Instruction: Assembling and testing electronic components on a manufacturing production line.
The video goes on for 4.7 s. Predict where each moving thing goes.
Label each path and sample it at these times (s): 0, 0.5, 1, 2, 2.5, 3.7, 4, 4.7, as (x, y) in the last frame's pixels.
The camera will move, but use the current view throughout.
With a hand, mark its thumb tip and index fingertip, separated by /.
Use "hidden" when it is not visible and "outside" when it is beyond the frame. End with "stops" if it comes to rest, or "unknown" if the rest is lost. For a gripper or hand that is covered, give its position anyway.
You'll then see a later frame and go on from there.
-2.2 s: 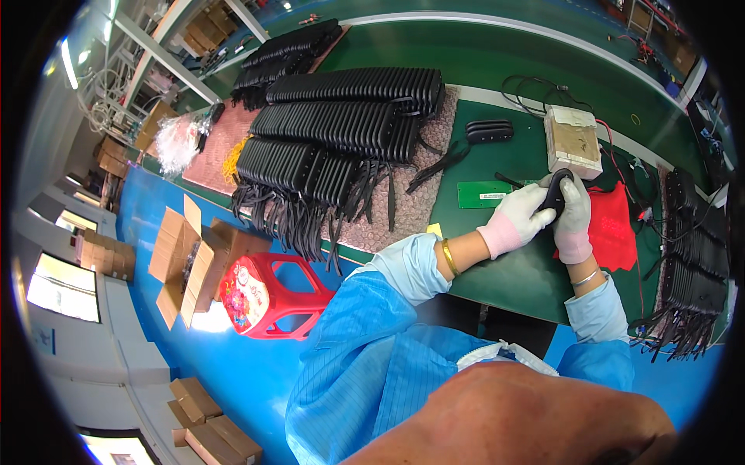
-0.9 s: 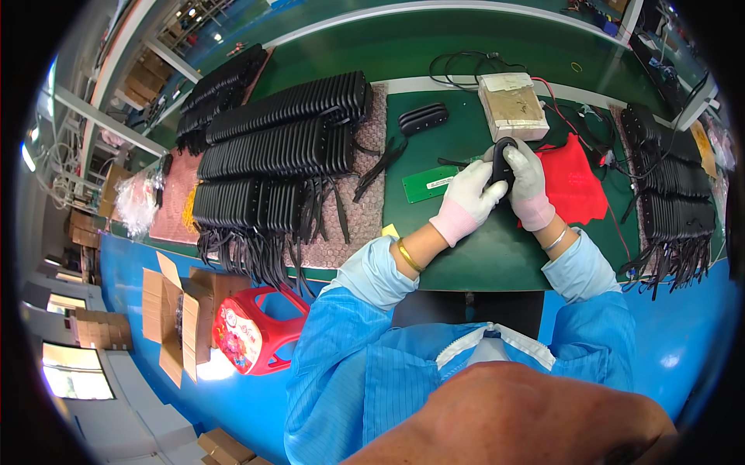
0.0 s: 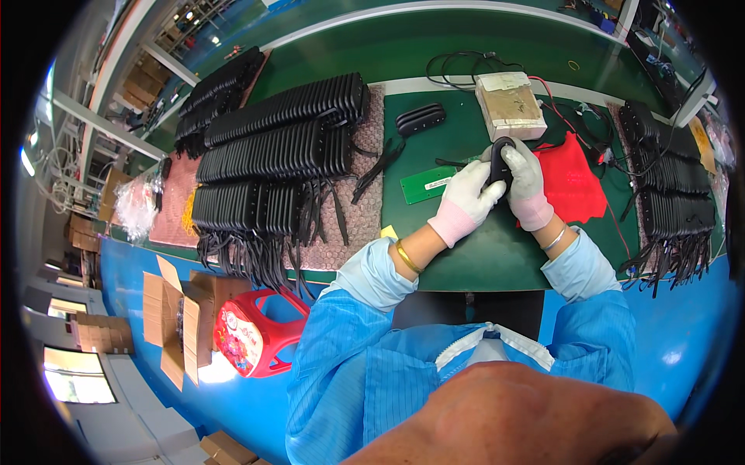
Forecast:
black oval remote control with strap: (499, 163) (474, 139) (463, 134) (454, 139) (463, 140) (508, 170) (566, 231) hidden
left hand: (498, 189)/(496, 177) (480, 163)/(480, 157) (468, 151)/(472, 148) (460, 153)/(466, 149) (468, 157)/(459, 131) (514, 220)/(518, 194) (522, 258)/(542, 231) (413, 130)/(412, 116)
right hand: (507, 153)/(490, 152) (506, 146)/(495, 143) (487, 165)/(485, 175) (486, 168)/(482, 169) (490, 165)/(481, 146) (527, 180)/(504, 162) (580, 240)/(574, 223) (643, 212)/(652, 213)

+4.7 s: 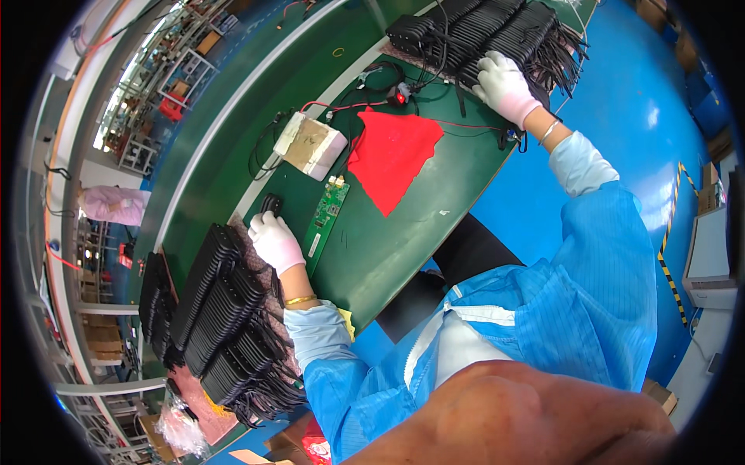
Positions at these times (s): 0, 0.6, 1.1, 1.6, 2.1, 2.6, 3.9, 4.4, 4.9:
black oval remote control with strap: hidden hidden (488, 9) (442, 3) (450, 9) outside hidden hidden hidden
black oval remote control with strap: (274, 208) (274, 208) (274, 208) (274, 208) (274, 208) (274, 208) (253, 211) (284, 200) (287, 205)
left hand: (277, 223)/(267, 216) (273, 221)/(265, 218) (277, 224)/(270, 221) (276, 226)/(269, 221) (275, 226)/(268, 221) (276, 226)/(269, 221) (257, 219)/(250, 218) (289, 208)/(291, 209) (292, 210)/(293, 206)
right hand: (478, 85)/(486, 76) (483, 93)/(495, 67) (487, 33)/(496, 7) (450, 14)/outside (476, 14)/outside outside (345, 77)/(335, 67) (312, 204)/(298, 184) (319, 190)/(308, 181)

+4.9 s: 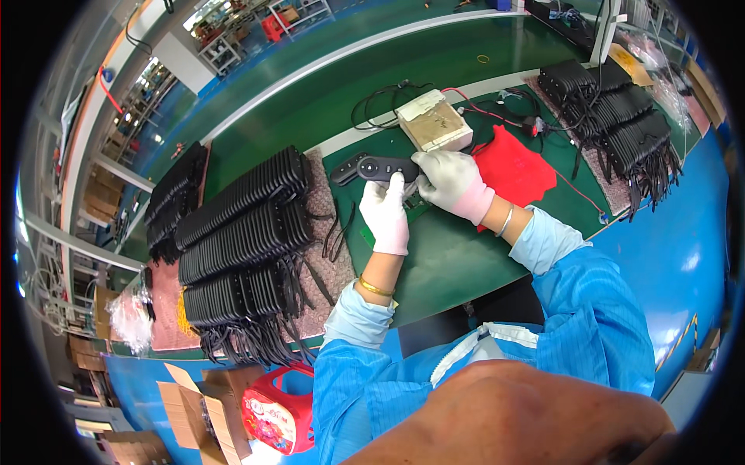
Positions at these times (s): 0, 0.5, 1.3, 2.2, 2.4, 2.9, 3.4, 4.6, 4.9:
black oval remote control with strap: (388, 170) (390, 165) (388, 170) (425, 172) (430, 173) (435, 181) (441, 192) (435, 183) (434, 183)
left hand: (393, 176)/(393, 173) (398, 176)/(398, 172) (391, 177)/(397, 177) (433, 189)/(427, 177) (435, 193)/(430, 180) (435, 206)/(433, 189) (446, 219)/(440, 201) (441, 210)/(432, 189) (443, 208)/(434, 187)
right hand: (428, 173)/(424, 159) (426, 168)/(424, 170) (422, 175)/(422, 176) (610, 214)/(609, 207) (612, 206)/(615, 195) (436, 176)/(423, 170) (433, 184)/(429, 186) (566, 185)/(573, 158) (587, 191)/(597, 169)

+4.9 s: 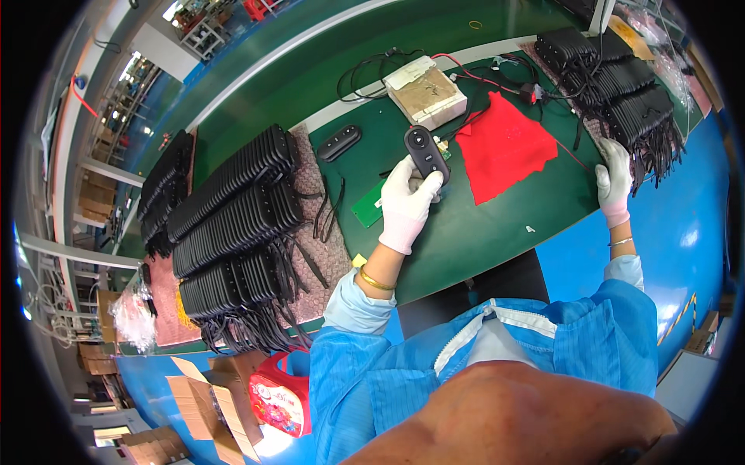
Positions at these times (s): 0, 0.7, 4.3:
left hand: (437, 181)/(426, 159) (430, 183)/(423, 170) (435, 186)/(427, 181)
right hand: (589, 163)/(599, 140) (418, 145)/(401, 149) (426, 146)/(410, 152)

